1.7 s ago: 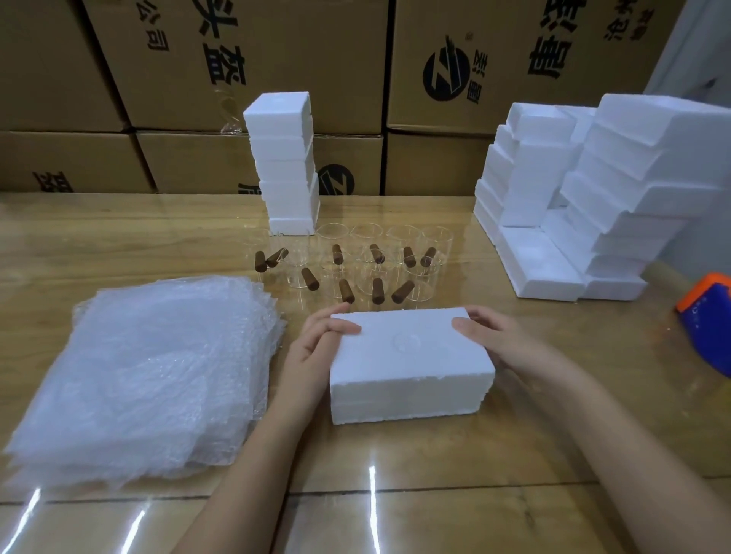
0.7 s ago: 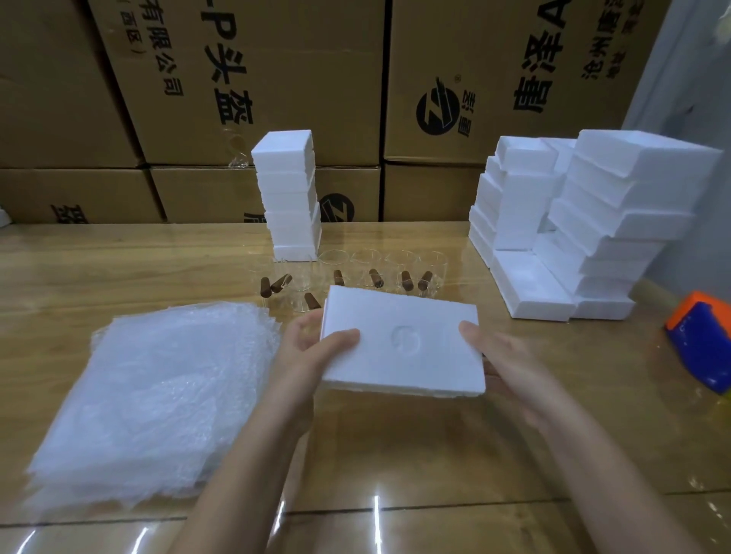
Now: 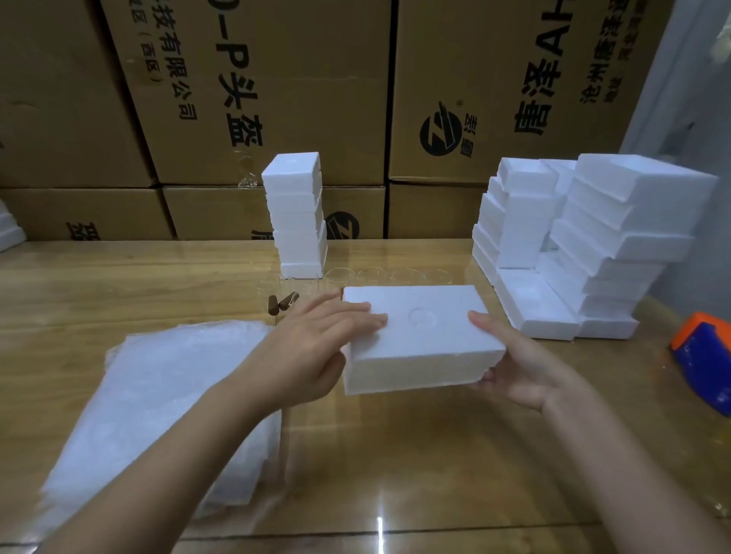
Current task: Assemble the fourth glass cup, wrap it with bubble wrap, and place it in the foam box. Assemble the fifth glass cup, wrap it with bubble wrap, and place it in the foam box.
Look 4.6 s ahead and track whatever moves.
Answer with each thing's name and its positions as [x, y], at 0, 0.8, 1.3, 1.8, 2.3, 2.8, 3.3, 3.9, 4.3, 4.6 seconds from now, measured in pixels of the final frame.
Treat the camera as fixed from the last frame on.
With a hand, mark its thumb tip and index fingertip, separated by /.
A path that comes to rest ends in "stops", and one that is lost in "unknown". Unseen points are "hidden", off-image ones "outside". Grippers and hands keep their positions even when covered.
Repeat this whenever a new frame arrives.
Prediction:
closed white foam box: [420, 337] [319, 194] [281, 129] [291, 142] stops
left hand: [337, 342]/[378, 320] [303, 234]/[289, 152] [282, 157]/[268, 101] [295, 177]/[283, 120] [294, 181]/[281, 119] [298, 181]/[285, 122] [290, 116]/[280, 116] [325, 145]/[326, 150] [402, 356]/[401, 383] [400, 366]/[395, 389]
right hand: [465, 320]/[451, 326] [443, 335]/[411, 352] [369, 351]/[328, 374] [433, 355]/[409, 382] [434, 355]/[408, 380] [432, 352]/[406, 376] [434, 354]/[410, 376] [437, 357]/[418, 367] [406, 378]/[414, 401] [397, 381]/[407, 405]

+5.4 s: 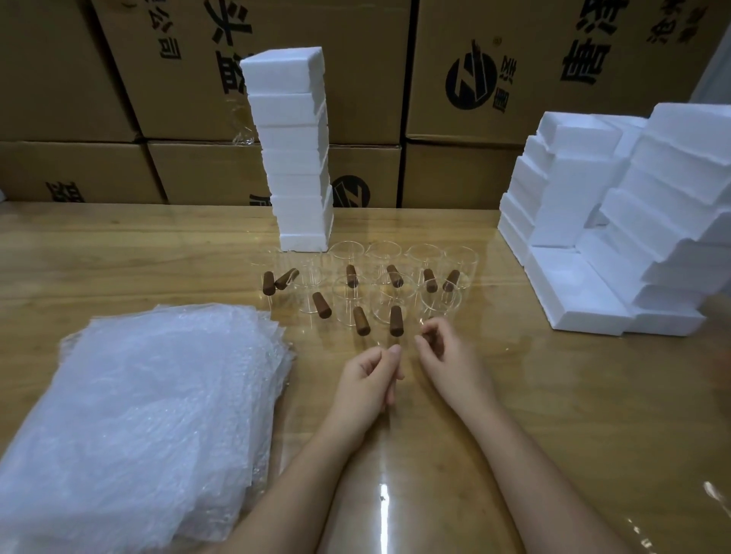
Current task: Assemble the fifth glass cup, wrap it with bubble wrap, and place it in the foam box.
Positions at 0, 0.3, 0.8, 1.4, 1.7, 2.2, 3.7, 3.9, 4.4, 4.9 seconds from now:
glass cup with wooden handle: [439, 306] [436, 313] [436, 294] [387, 338] [382, 338] [393, 340] [402, 362] [402, 365] [387, 353] [383, 346]
left hand: [397, 346]/[398, 380] [394, 345]/[397, 377] [368, 323]/[393, 337] [394, 341]/[385, 323] [396, 352]/[392, 321] [383, 351]/[405, 335] [434, 389]/[412, 330] [434, 388]/[421, 331] [414, 367]/[395, 321] [399, 355]/[376, 320]
right hand: [413, 338]/[418, 332] [449, 322]/[457, 329] [479, 328]/[471, 318] [427, 344]/[422, 352] [424, 334]/[412, 368] [401, 354]/[427, 387] [410, 357]/[410, 313] [412, 356]/[403, 316] [402, 352]/[389, 332] [407, 352]/[405, 319]

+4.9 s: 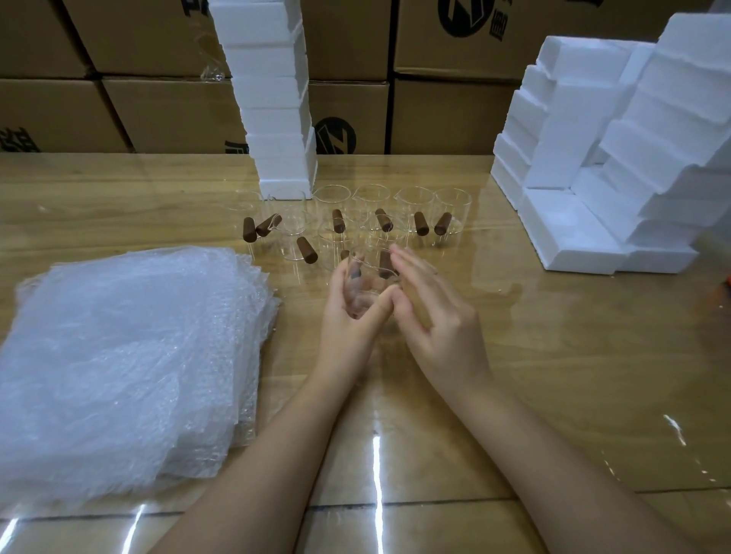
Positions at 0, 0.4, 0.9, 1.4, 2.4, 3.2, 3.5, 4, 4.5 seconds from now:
glass cup with wooden handle: [372, 289] [393, 304] [397, 308] [391, 311] [442, 291] [405, 298] [435, 302] [408, 316] [391, 306]
left hand: [390, 294]/[364, 261] [424, 316]/[397, 263] [428, 315]/[412, 262] [364, 271]/[392, 287] [467, 324]/[426, 261] [421, 298]/[382, 247] [475, 335]/[464, 272] [420, 314]/[443, 272] [376, 284]/[395, 275]
right hand: [398, 287]/[396, 254] [409, 282]/[407, 249] [408, 285]/[390, 261] [373, 303]/[374, 273] [453, 255]/[442, 255] [412, 273]/[395, 274] [435, 270]/[422, 276] [406, 289]/[393, 307] [397, 291]/[391, 280]

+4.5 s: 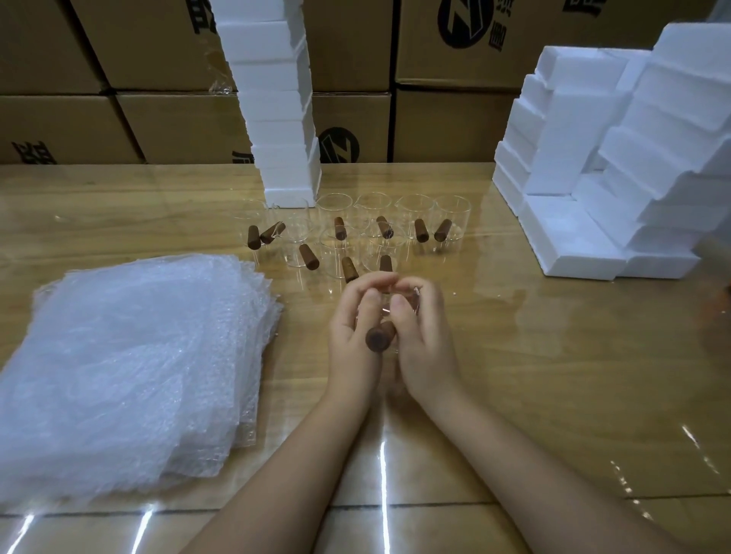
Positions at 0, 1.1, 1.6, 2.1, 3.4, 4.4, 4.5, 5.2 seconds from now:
glass cup with wooden handle: [388, 311] [397, 312] [397, 321] [368, 318] [376, 310] [353, 293] [356, 293] [368, 278]
left hand: [373, 289]/[393, 281] [406, 300]/[391, 274] [384, 284]/[404, 286] [359, 276]/[397, 305] [357, 274]/[380, 279] [316, 261]/[362, 269] [328, 262]/[366, 269] [359, 272]/[361, 265]
right hand: [393, 296]/[388, 286] [418, 275]/[379, 290] [402, 287]/[410, 245] [397, 303]/[390, 269] [407, 308]/[381, 271] [383, 300]/[395, 259] [403, 285]/[401, 264] [422, 272]/[410, 253]

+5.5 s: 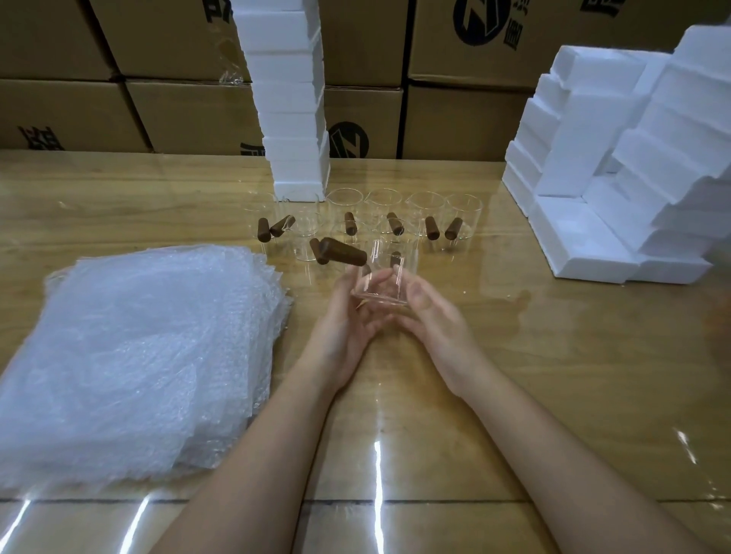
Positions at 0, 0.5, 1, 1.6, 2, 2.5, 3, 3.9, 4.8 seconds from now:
glass cup with wooden handle: [385, 274] [393, 277] [377, 257] [404, 268] [387, 271] [389, 280] [383, 285] [399, 285] [411, 287]
left hand: [357, 265]/[391, 270] [373, 281]/[369, 279] [399, 290]/[366, 247] [380, 276]/[394, 269] [370, 273]/[373, 262] [368, 293]/[368, 253] [362, 274]/[369, 254] [408, 296]/[381, 257] [299, 279]/[284, 257]
right hand: [404, 288]/[389, 267] [392, 294]/[407, 269] [419, 286]/[410, 268] [468, 255]/[457, 257] [450, 270]/[441, 259] [448, 262]/[421, 285] [427, 282]/[412, 285] [450, 270]/[434, 274] [455, 270]/[444, 314]

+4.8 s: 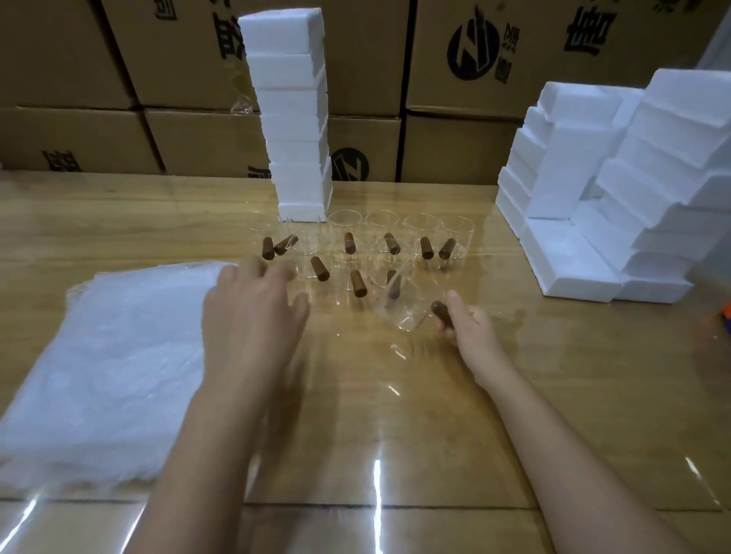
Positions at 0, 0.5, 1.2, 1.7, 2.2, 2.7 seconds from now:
glass cup with wooden handle: [405, 304] [427, 281] [486, 251] [453, 263] [427, 309] [406, 324]
bubble wrap bag: [126, 366] [130, 355] [366, 365] [357, 361] [362, 334] [367, 313]
left hand: [300, 294]/[286, 274] [197, 300]/[199, 303] [416, 357]/[394, 367] [409, 341]/[397, 357] [386, 309]/[381, 324] [457, 348]/[443, 354]
right hand: [447, 288]/[436, 330] [464, 285]/[450, 318] [503, 274]/[483, 298] [462, 296]/[465, 319] [460, 307]/[467, 344] [441, 322]/[467, 347]

